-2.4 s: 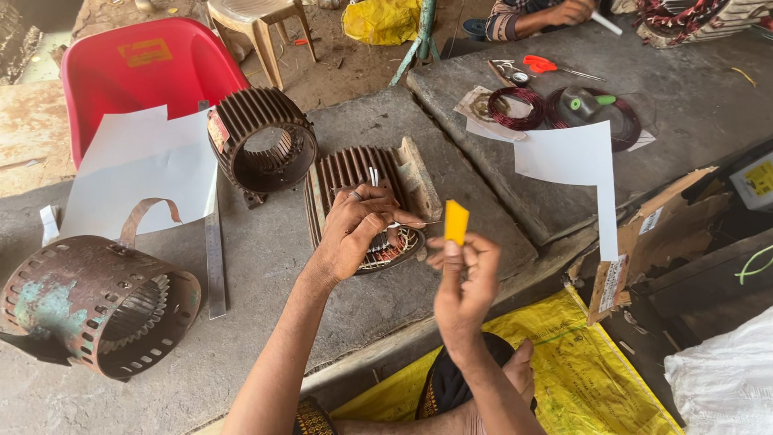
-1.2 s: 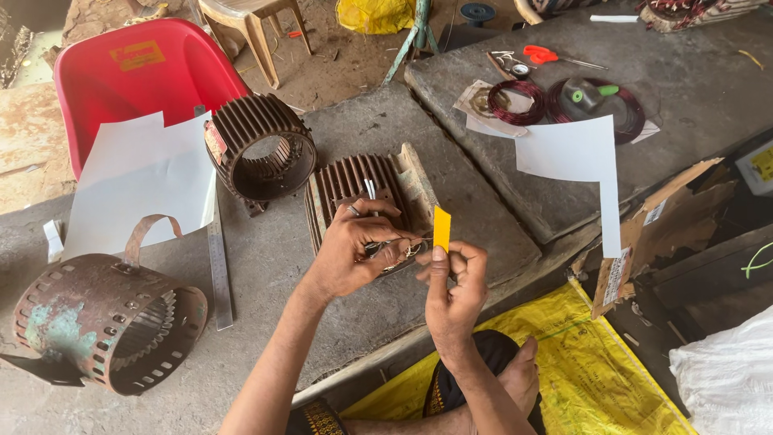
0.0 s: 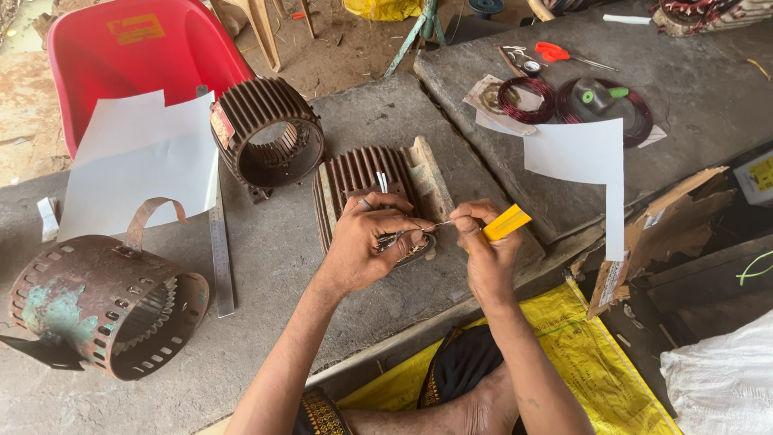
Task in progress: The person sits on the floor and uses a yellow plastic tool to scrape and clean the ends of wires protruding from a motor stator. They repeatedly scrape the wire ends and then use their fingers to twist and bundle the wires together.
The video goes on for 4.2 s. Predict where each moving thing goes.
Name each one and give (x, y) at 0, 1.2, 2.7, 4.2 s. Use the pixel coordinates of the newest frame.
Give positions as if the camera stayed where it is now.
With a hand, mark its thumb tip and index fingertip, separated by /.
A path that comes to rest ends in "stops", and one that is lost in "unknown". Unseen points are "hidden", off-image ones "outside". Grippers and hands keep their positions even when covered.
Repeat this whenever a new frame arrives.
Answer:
yellow plastic scraper tool: (505, 224) (491, 200) (494, 292) (443, 229)
white-sleeved copper lead wires: (437, 224) (439, 214) (402, 230) hidden
left hand: (424, 244)/(430, 224) (421, 239)/(428, 220) (468, 227)/(470, 222) (456, 207)/(443, 188)
right hand: (459, 218)/(458, 210) (482, 221)/(489, 223) (494, 308)/(499, 295) (466, 231)/(470, 230)

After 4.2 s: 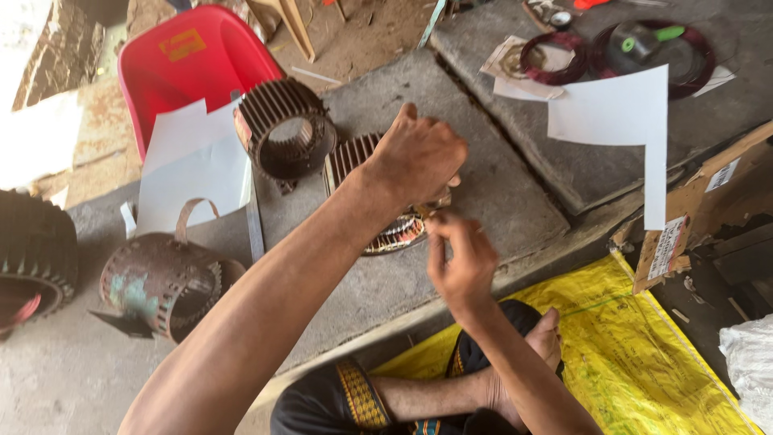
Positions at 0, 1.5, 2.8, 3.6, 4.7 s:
yellow plastic scraper tool: (424, 214) (450, 200) (439, 194) (442, 191) (427, 192)
left hand: (444, 189)/(428, 170) (437, 180)/(422, 170) (444, 177)/(419, 167) (446, 167)/(424, 162) (435, 152)/(421, 156)
right hand: (448, 215)/(453, 214) (453, 210)/(457, 212) (456, 197)/(458, 207) (463, 194)/(461, 203) (462, 187)/(456, 196)

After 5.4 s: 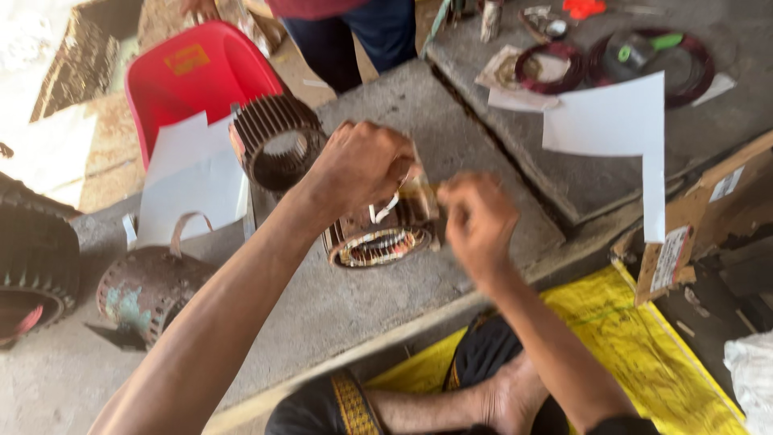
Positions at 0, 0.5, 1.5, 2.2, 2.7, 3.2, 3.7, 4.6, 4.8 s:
yellow plastic scraper tool: (422, 191) (509, 276) (387, 266) (479, 276) (435, 234) (408, 231) (420, 257) (431, 256) (444, 265)
white-sleeved copper lead wires: (386, 209) (378, 231) (378, 253) (375, 262) (371, 259) (373, 258) (374, 260) (387, 257) (394, 262)
left hand: (410, 165)/(400, 169) (405, 273)/(404, 264) (383, 289)/(394, 292) (382, 300)/(373, 289) (391, 277)/(383, 282) (384, 283)/(389, 273) (383, 286)/(393, 274) (426, 351)/(444, 355) (381, 301)/(404, 296)
right hand: (454, 198)/(445, 205) (511, 290)/(521, 290) (395, 268)/(394, 263) (465, 287)/(471, 282) (406, 254)/(404, 254) (384, 259)/(384, 266) (393, 275)/(389, 283) (411, 277)/(403, 284) (419, 289)/(412, 296)

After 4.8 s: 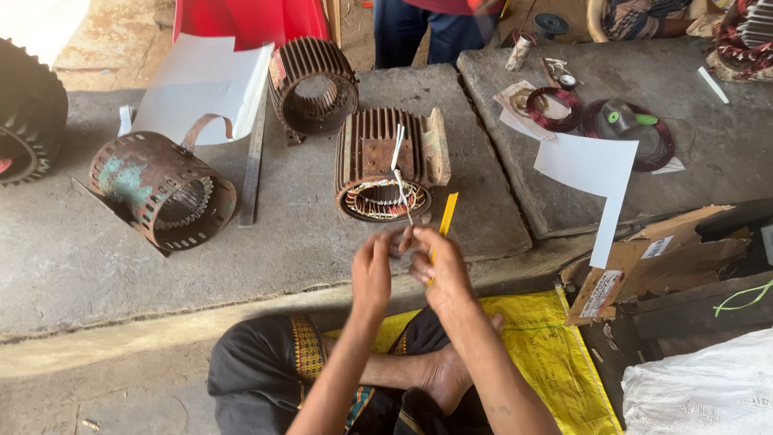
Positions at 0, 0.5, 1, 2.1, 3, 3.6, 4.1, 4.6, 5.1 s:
yellow plastic scraper tool: (447, 219) (461, 304) (483, 312) (436, 215) (429, 206) (423, 293) (426, 221) (428, 215) (440, 238)
left hand: (382, 237)/(399, 242) (399, 212)/(412, 215) (395, 232)/(398, 242) (325, 335)/(319, 324) (426, 337)/(415, 334) (428, 336)/(412, 341) (422, 338)/(404, 348) (425, 340)/(408, 350) (420, 335)/(412, 337)
right hand: (420, 233)/(411, 239) (434, 307)/(423, 310) (457, 315)/(446, 321) (415, 219)/(410, 230) (409, 215)/(398, 223) (406, 297)/(399, 306) (414, 216)/(395, 220) (414, 211)/(412, 223) (416, 250)/(412, 266)

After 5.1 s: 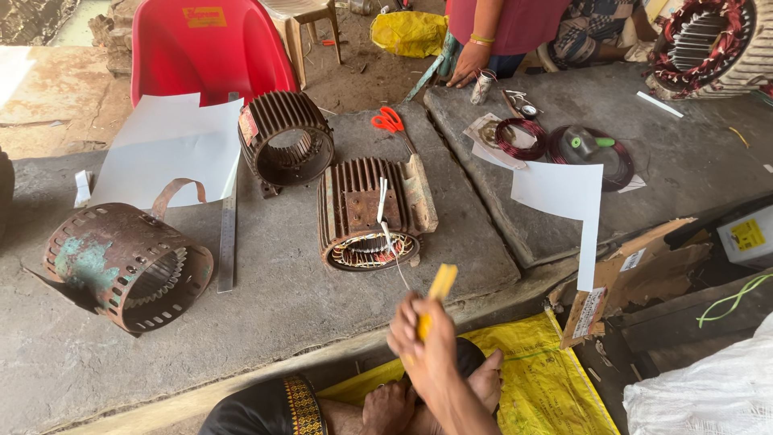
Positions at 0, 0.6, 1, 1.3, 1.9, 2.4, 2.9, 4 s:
yellow plastic scraper tool: (437, 292) (507, 387) (492, 382) (496, 385) (432, 269) (432, 281) (455, 370) hidden
left hand: (415, 384)/(406, 386) (389, 280)/(416, 289) (382, 269)/(398, 282) (389, 292)/(400, 306) (381, 429)/outside (374, 434)/outside (393, 289)/(414, 287) (417, 299)/(423, 304)
right hand: (414, 307)/(412, 325) (487, 390)/(478, 401) (474, 388)/(467, 398) (476, 392)/(469, 405) (423, 276)/(400, 284) (417, 294)/(414, 309) (464, 389)/(454, 381) (421, 257)/(412, 259)

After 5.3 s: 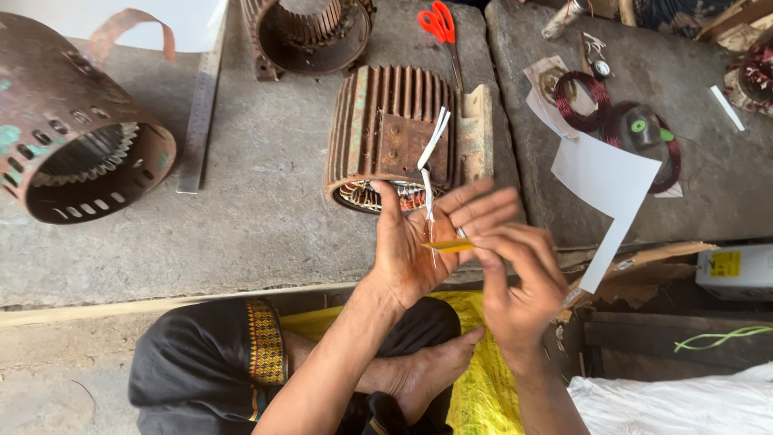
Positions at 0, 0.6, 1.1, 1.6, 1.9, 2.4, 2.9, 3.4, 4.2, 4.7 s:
yellow plastic scraper tool: (452, 244) (429, 284) (431, 232) (424, 296) (416, 229) (417, 225) (424, 270) (431, 316) (466, 275) (519, 292)
white-sleeved copper lead wires: (430, 221) (433, 216) (434, 220) (434, 215) (430, 215) (428, 215) (431, 216) (429, 217) (434, 221) (440, 208)
left hand: (368, 178)/(491, 184) (366, 183)/(481, 162) (371, 179)/(480, 166) (367, 179)/(476, 160) (363, 179)/(472, 160) (363, 182)/(472, 160) (369, 186)/(478, 165) (366, 186)/(475, 165) (359, 176)/(476, 170) (365, 179)/(484, 167)
right hand: (485, 243)/(487, 239) (461, 265)/(454, 261) (465, 227)/(465, 222) (460, 276)/(451, 272) (449, 226)/(445, 221) (463, 233)/(451, 228) (490, 303)/(490, 284) (442, 270)/(449, 257) (447, 268)/(439, 273) (519, 284)/(492, 277)

